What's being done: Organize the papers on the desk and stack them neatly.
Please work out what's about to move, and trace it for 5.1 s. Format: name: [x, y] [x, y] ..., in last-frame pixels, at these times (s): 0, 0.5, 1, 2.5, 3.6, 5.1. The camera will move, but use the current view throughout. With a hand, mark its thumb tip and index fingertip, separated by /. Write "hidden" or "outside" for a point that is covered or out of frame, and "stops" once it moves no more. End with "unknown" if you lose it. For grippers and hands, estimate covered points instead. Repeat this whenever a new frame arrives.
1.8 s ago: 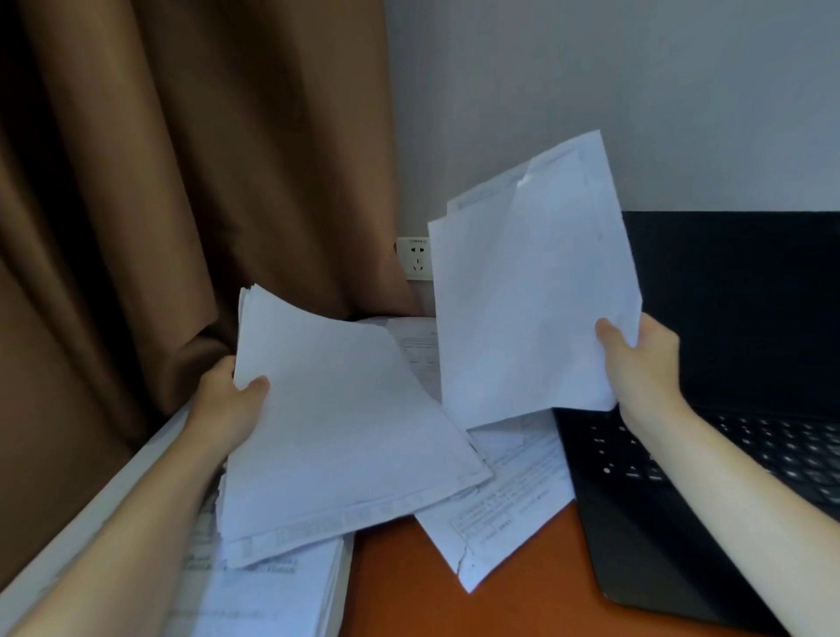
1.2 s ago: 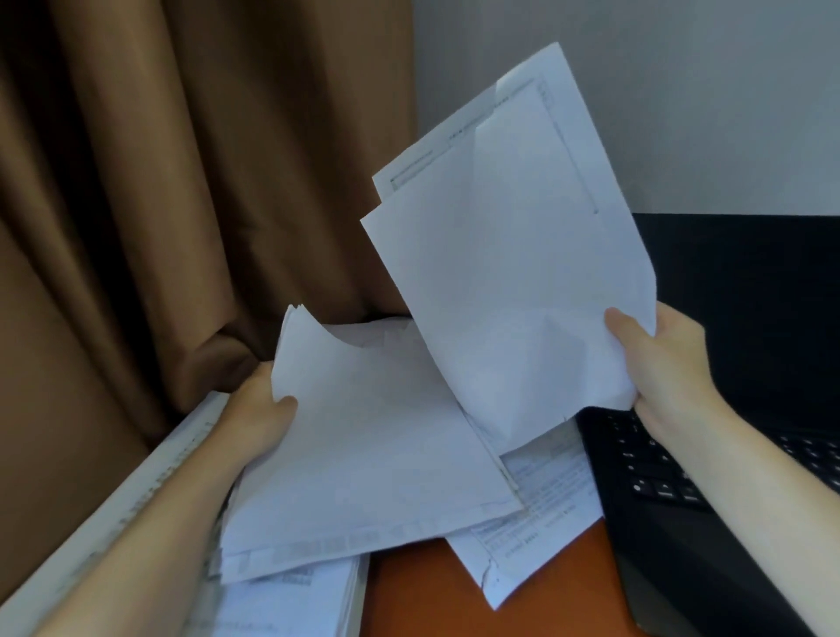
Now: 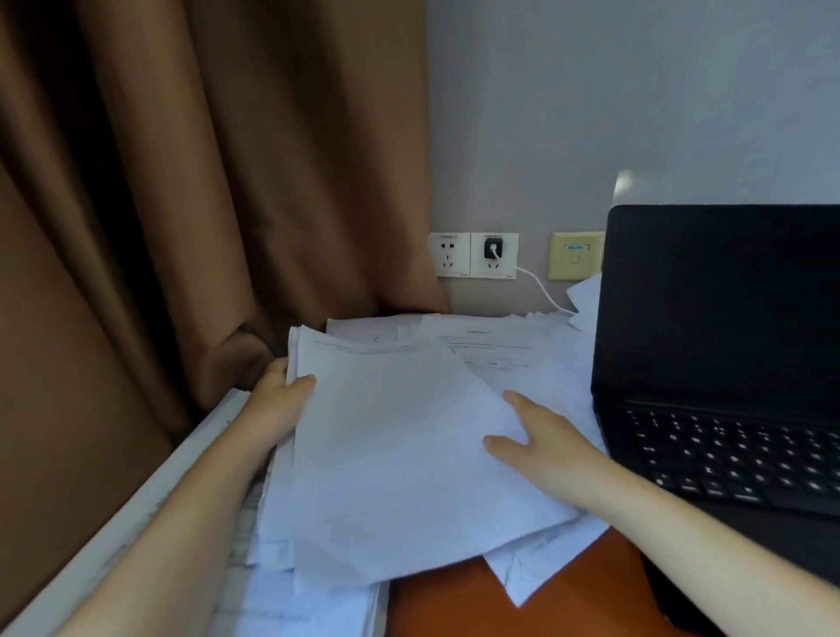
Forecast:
stack of white papers: [394, 466] [385, 458] [381, 452] [372, 432] [386, 470] [371, 439]
pair of white sheets with faint border: [407, 460] [390, 451] [384, 445] [376, 420] hidden hidden
printed form sheet: [492, 357] [492, 357] [492, 357] [537, 277] [389, 407] [371, 405]
densely printed sheet with torn corner: [541, 549] [541, 549] [541, 549] [541, 549] [541, 549] [544, 420]
left hand: [312, 372]/[306, 357] [315, 373]/[308, 356] [319, 373]/[326, 366] [303, 377]/[297, 356] [316, 377]/[318, 364] [300, 364]/[301, 344]
right hand: [481, 428]/[480, 405] [475, 426]/[465, 425] [449, 551]/[408, 445] [615, 300]/[622, 332] [457, 424]/[444, 402] [545, 377]/[538, 368]

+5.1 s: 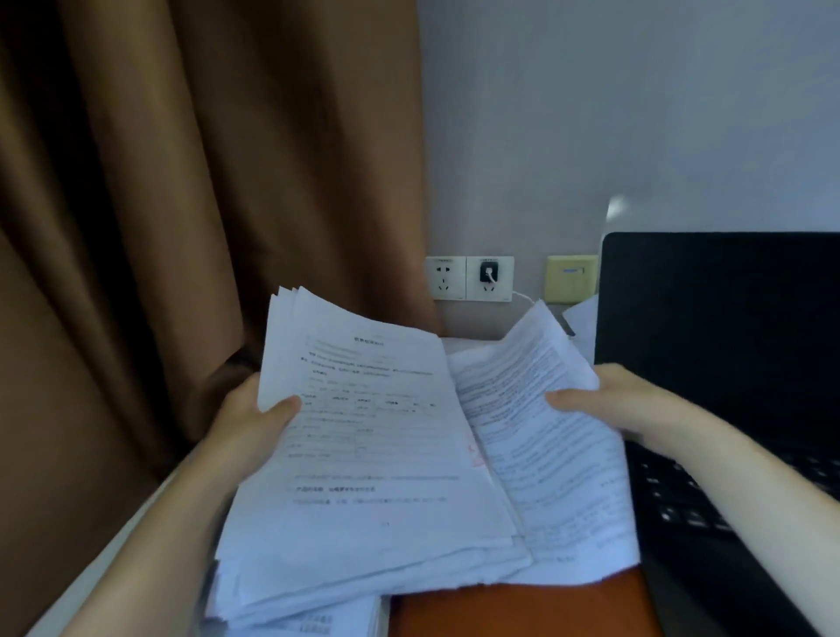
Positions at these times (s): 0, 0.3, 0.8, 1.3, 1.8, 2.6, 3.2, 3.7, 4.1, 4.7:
stack of white papers: [367, 473] [372, 466] [375, 507] [372, 558] [395, 544] [395, 555] [378, 509] [385, 497] [360, 467] [348, 459]
printed form sheet: [367, 440] [372, 432] [376, 470] [336, 551] [394, 565] hidden hidden hidden hidden hidden
densely printed sheet with torn corner: [545, 453] [568, 422] [555, 356] [488, 493] [461, 449] [412, 525] [382, 480] [389, 470] [363, 440] [352, 431]
left hand: [294, 396]/[295, 374] [297, 399]/[296, 377] [332, 410]/[341, 388] [339, 413]/[344, 426] [321, 392]/[338, 422] [326, 370]/[347, 419] [315, 404]/[318, 390] [316, 416]/[319, 407] [285, 393]/[287, 379] [271, 388]/[274, 376]
right hand: [544, 407]/[537, 397] [612, 399]/[594, 405] [639, 356]/[624, 353] [513, 421]/[517, 425] [483, 369]/[484, 391] [367, 405]/[363, 418] [498, 424]/[502, 376] [568, 411]/[550, 401] [525, 408]/[518, 400] [522, 407]/[525, 427]

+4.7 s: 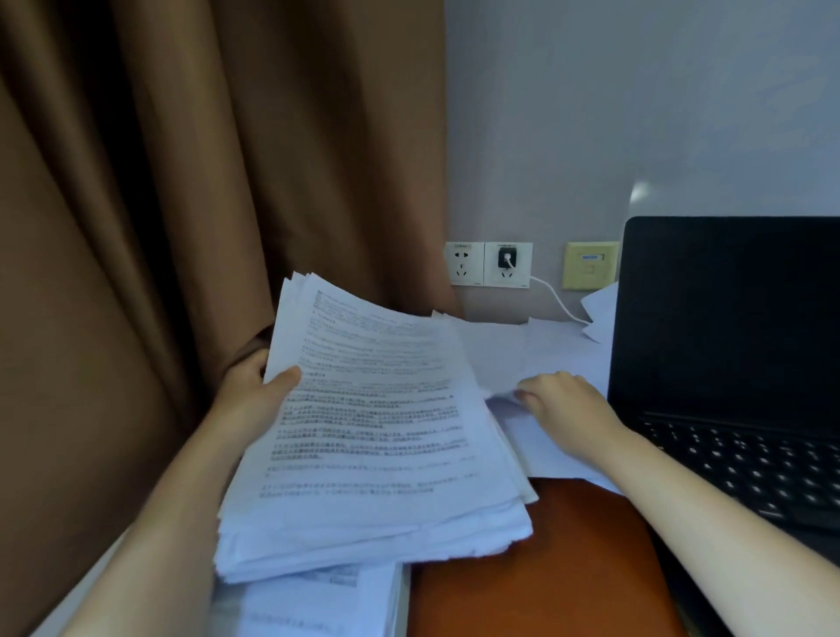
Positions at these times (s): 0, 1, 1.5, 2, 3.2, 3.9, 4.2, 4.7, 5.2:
stack of white papers: [370, 433] [397, 466] [395, 472] [382, 459] [383, 460] [410, 467] [404, 462] stops
blank white sheet: [499, 368] [412, 425] [406, 429] [377, 430] [374, 444] hidden hidden hidden hidden
white sheet with pen doodle: hidden hidden hidden hidden [496, 332] [431, 428] [405, 436] stops
left hand: [298, 364]/[300, 353] [315, 390]/[322, 381] [313, 379]/[316, 395] [304, 385]/[303, 364] [312, 389]/[316, 379] [321, 384]/[328, 380] [337, 389]/[340, 378] [335, 383]/[335, 366] [335, 385]/[335, 368]
right hand: [539, 389]/[541, 408] [492, 395]/[497, 377] [488, 429]/[473, 423] [482, 382]/[500, 372] [568, 374]/[554, 367] [507, 420]/[498, 402] [487, 429]/[495, 415] [571, 406]/[560, 355] [603, 436]/[576, 421]

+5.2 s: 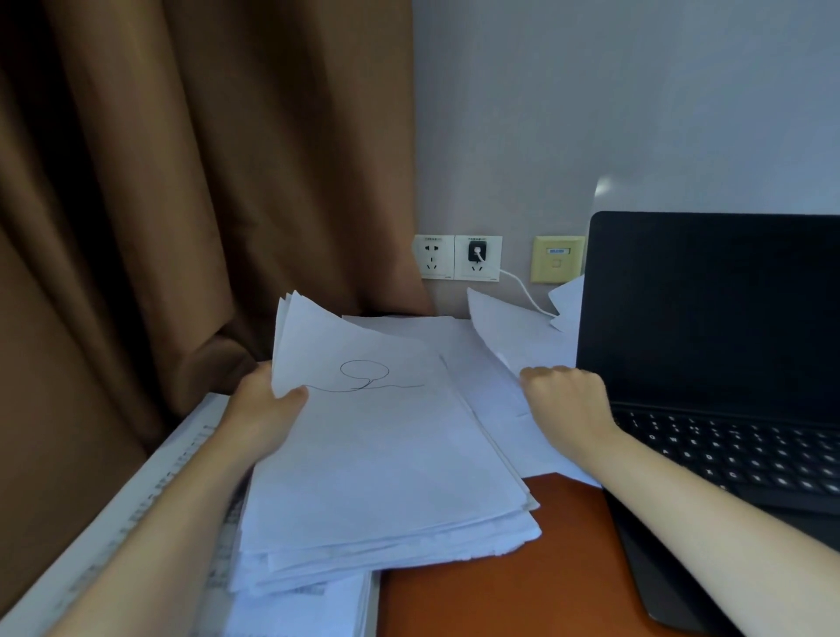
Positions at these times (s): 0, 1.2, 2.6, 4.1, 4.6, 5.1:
stack of white papers: [374, 453] [384, 468] [374, 475] [343, 444] [349, 476] [354, 449]
blank white sheet: [528, 341] [383, 435] [279, 455] hidden hidden hidden
blank white sheet: hidden hidden [409, 427] [344, 417] hidden hidden
blank white sheet: hidden hidden hidden [505, 330] [344, 423] [356, 428]
left hand: [301, 383]/[301, 365] [293, 387]/[296, 372] [282, 366]/[282, 373] [262, 370]/[257, 363] [276, 362]/[266, 384] [270, 381]/[268, 371]
right hand: [569, 426]/[545, 412] [462, 381]/[464, 366] [473, 434]/[467, 426] [523, 357]/[515, 379] [403, 464]/[407, 478] [478, 390]/[482, 368]

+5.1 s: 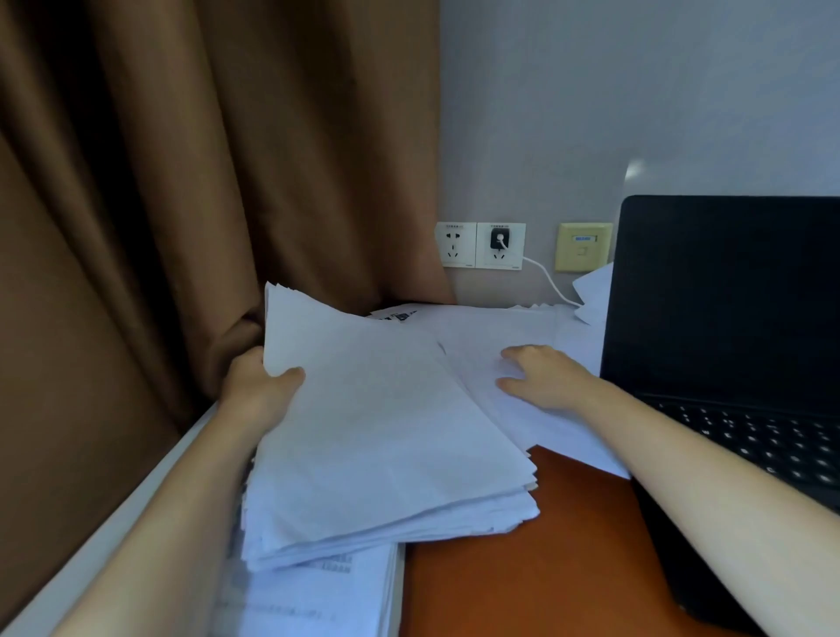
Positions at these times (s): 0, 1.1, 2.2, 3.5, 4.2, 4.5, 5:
stack of white papers: [377, 433] [372, 450] [359, 452] [364, 453] [387, 440] [378, 439] [379, 440]
white sheets with text inside: [505, 368] [407, 369] [435, 382] [366, 374] [382, 401] [382, 401] [380, 408]
blank white sheet: hidden hidden hidden [531, 358] [531, 358] [538, 345] [530, 322]
left hand: [295, 365]/[293, 356] [288, 339]/[291, 355] [285, 362]/[282, 354] [289, 364]/[291, 373] [309, 373]/[298, 349] [312, 371]/[305, 345] [312, 374]/[313, 352]
right hand: [500, 378]/[504, 356] [434, 399]/[458, 412] [508, 396]/[496, 407] [393, 390]/[404, 399] [518, 407]/[518, 368] [568, 395]/[553, 386] [597, 406]/[571, 401]

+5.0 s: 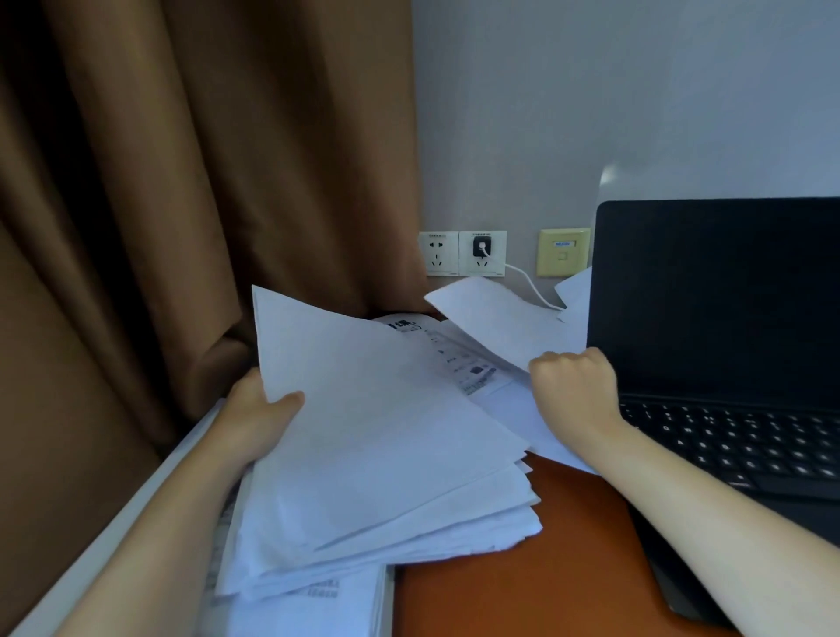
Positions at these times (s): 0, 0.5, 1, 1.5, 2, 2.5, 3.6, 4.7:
stack of white papers: [367, 453] [367, 470] [370, 462] [382, 438] [376, 419] [371, 461] [356, 435] [383, 469]
white sheets with text inside: [367, 420] [320, 437] [307, 443] [303, 419] [294, 405] hidden hidden hidden
blank white sheet: [512, 328] [441, 398] [450, 418] [436, 403] [424, 379] [370, 440] [358, 421] hidden
flyer with bold Chinese heading: [449, 357] [449, 357] [449, 357] [449, 357] [449, 357] [449, 357] [524, 336] [412, 412]
left hand: [297, 390]/[297, 367] [264, 358]/[282, 379] [299, 395]/[297, 379] [299, 374]/[294, 351] [289, 362]/[287, 337] [271, 358]/[276, 381] [272, 382]/[271, 368] [304, 394]/[298, 384]
right hand: [582, 409]/[556, 405] [471, 444]/[452, 461] [443, 456]/[438, 474] [489, 400]/[515, 375] [469, 361]/[493, 344] [428, 394]/[423, 403] [615, 315]/[595, 320] [488, 429]/[479, 382]

